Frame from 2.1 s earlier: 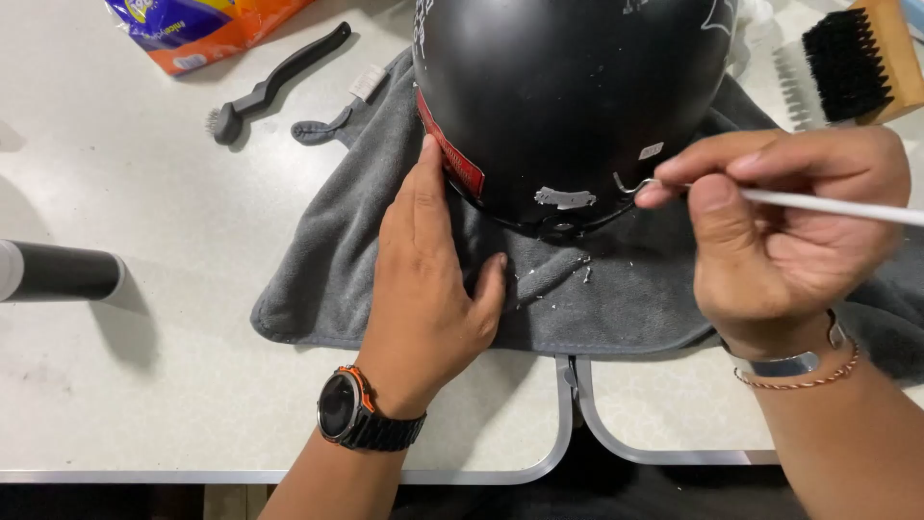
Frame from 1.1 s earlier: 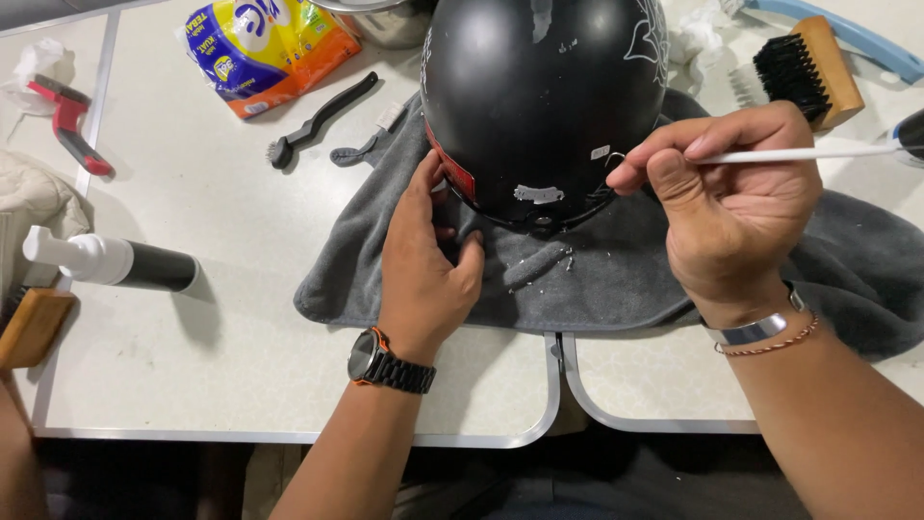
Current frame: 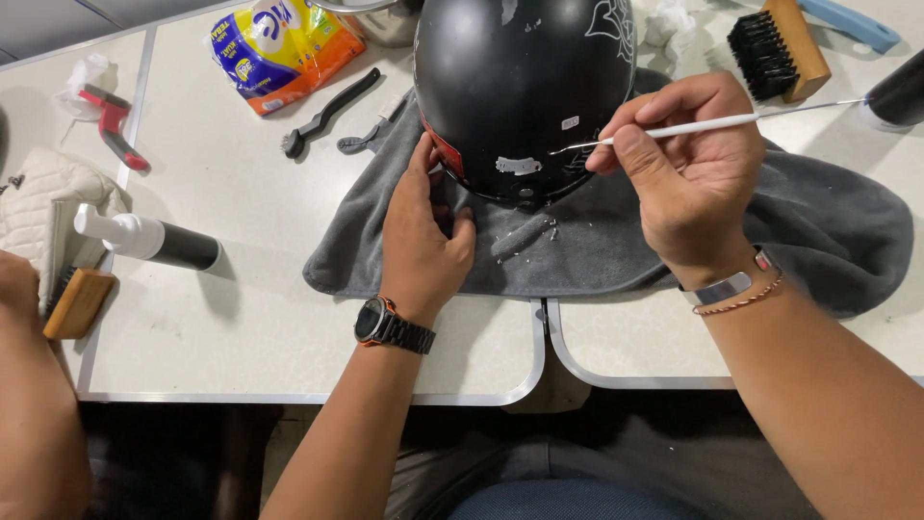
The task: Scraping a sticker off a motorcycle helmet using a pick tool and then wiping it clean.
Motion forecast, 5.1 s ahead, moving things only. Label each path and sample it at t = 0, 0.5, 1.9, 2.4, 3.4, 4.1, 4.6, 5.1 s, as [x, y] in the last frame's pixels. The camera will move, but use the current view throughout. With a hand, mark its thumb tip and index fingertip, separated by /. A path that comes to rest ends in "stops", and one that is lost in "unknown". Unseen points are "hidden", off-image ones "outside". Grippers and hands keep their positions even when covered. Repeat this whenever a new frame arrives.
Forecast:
white-handled metal pick tool: [707, 124] [662, 158] [687, 121] [673, 131] [599, 161] [607, 159] [609, 165] [622, 175]
left hand: [460, 215]/[428, 129] [459, 216]/[428, 132] [475, 226]/[472, 144] [469, 222]/[492, 152] [478, 234]/[470, 148] [479, 235]/[470, 148] [486, 236]/[467, 154] [486, 243]/[473, 171]
right hand: [619, 124]/[648, 117] [572, 162]/[605, 156] [639, 105]/[613, 119] [599, 133]/[595, 134] [613, 121]/[598, 160] [619, 118]/[605, 160] [620, 151]/[593, 162] unknown

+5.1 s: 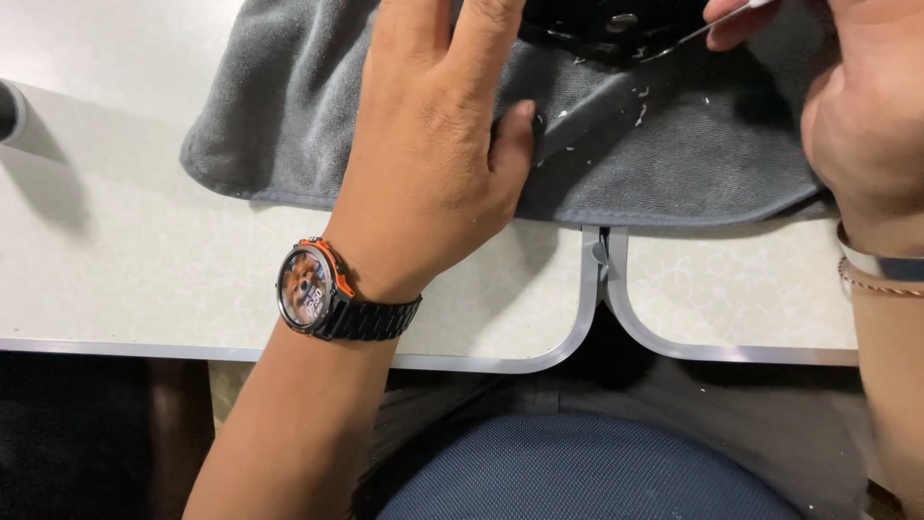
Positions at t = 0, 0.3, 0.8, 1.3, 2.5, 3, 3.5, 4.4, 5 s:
white-handled metal pick tool: outside [770, 11] outside outside outside outside outside outside outside
left hand: [516, 116]/outside [516, 120]/outside [521, 116]/outside [524, 97]/outside [511, 81]/outside [517, 92]/outside [518, 102]/outside [520, 104]/outside [527, 103]/outside

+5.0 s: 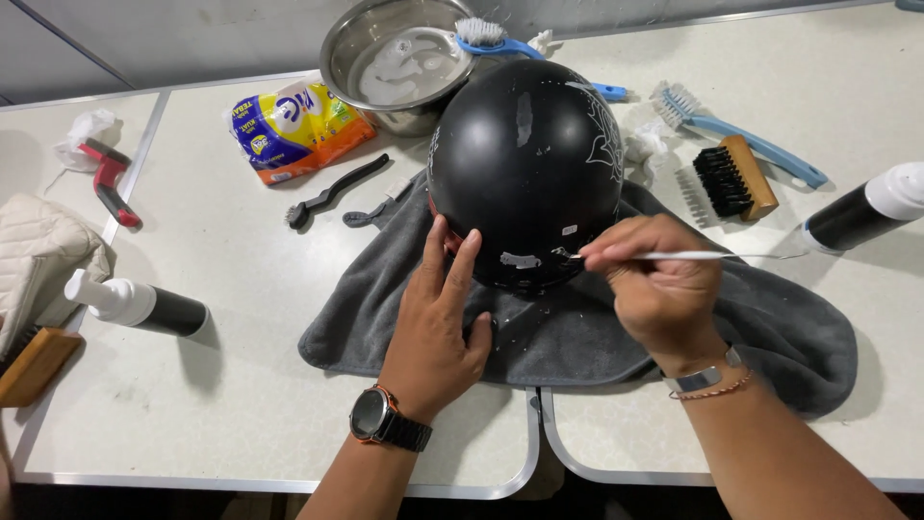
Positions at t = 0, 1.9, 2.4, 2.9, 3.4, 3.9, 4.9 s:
white-handled metal pick tool: [684, 256] [701, 224] [718, 224] [669, 253] [662, 254] [639, 265] [637, 271]
left hand: [481, 320]/[475, 231] [501, 431]/[519, 438] outside [463, 345]/[449, 282] [462, 208]/[430, 137] stops
right hand: [585, 248]/[612, 268] [639, 240]/[650, 241] [657, 247]/[664, 242] [590, 262]/[609, 256] [570, 256]/[591, 253] [557, 258]/[576, 254] [554, 253]/[577, 254]

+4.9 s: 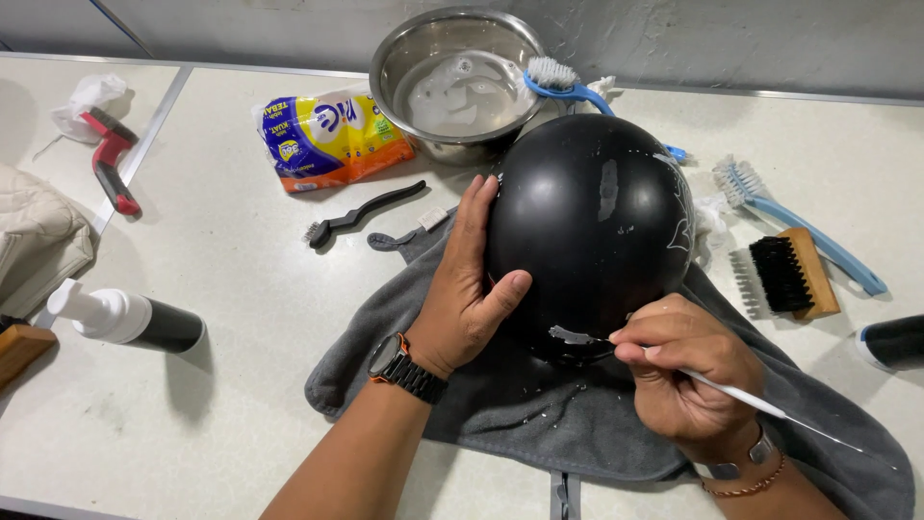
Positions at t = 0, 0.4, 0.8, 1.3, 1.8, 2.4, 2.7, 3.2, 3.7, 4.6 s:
white-handled metal pick tool: [729, 390] [738, 394] [749, 397] [755, 391] [489, 506] [476, 507] [545, 485] [486, 485] [464, 485] [471, 485]
left hand: [525, 272]/[490, 184] [526, 272]/[490, 183] [525, 272]/[491, 182] [517, 284]/[509, 216] [528, 376]/[524, 380] [519, 380]/[519, 383] [530, 387]/[521, 383] stops
right hand: [625, 343]/[656, 353] [628, 343]/[659, 354] [628, 341]/[659, 351] [670, 332]/[653, 357] outside/[451, 446] outside/[437, 462] outside/[475, 453] outside/[449, 460] outside/[438, 476] outside/[440, 470]

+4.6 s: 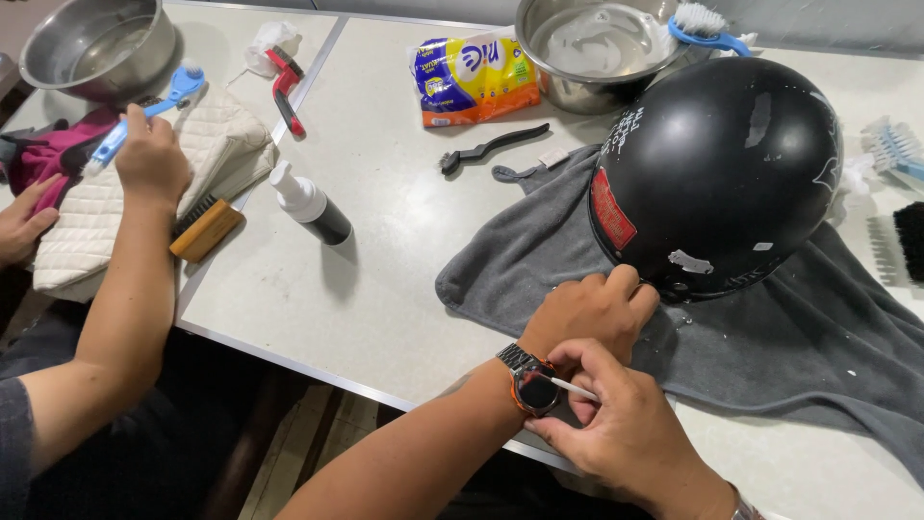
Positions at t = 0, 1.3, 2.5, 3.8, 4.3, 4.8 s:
white-handled metal pick tool: [575, 389] [587, 389] [891, 308] [884, 301] [871, 304] [868, 301]
left hand: [629, 320]/[628, 312] [632, 318]/[628, 312] [673, 266]/[654, 151] [673, 274]/[655, 153] [672, 274]/[652, 156] [673, 275]/[648, 163]
right hand: [530, 426]/[547, 372] [540, 432]/[553, 365] [769, 291]/[781, 286] [764, 277]/[791, 288] [760, 274]/[786, 293] [773, 271]/[809, 295]

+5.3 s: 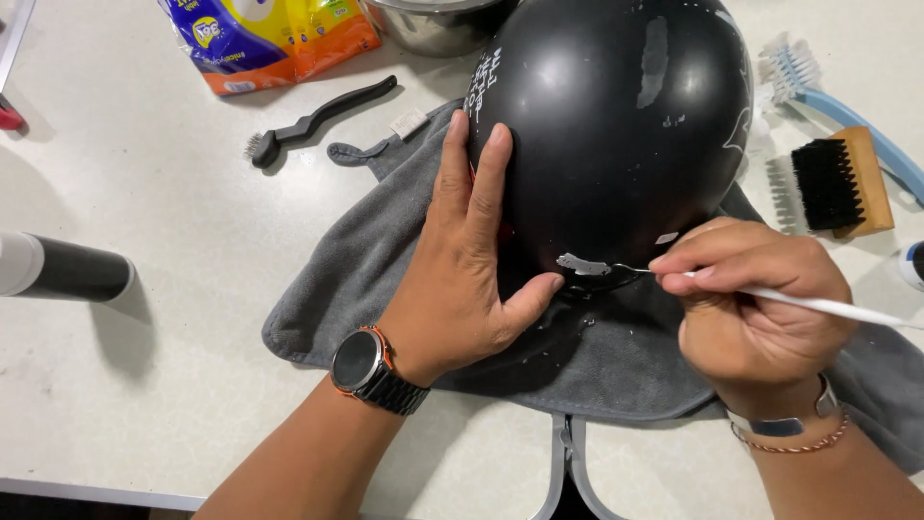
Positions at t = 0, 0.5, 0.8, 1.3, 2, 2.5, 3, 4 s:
white-handled metal pick tool: [794, 300] [785, 308] [777, 312] [800, 312] [780, 316] [739, 315] [727, 311] [780, 314]
right hand: [668, 252]/[693, 288] [659, 254]/[682, 293] [654, 264]/[680, 292] [673, 258]/[693, 295] [652, 262]/[678, 302] [622, 275]/[645, 306] [625, 279]/[658, 316] [660, 265]/[683, 290]

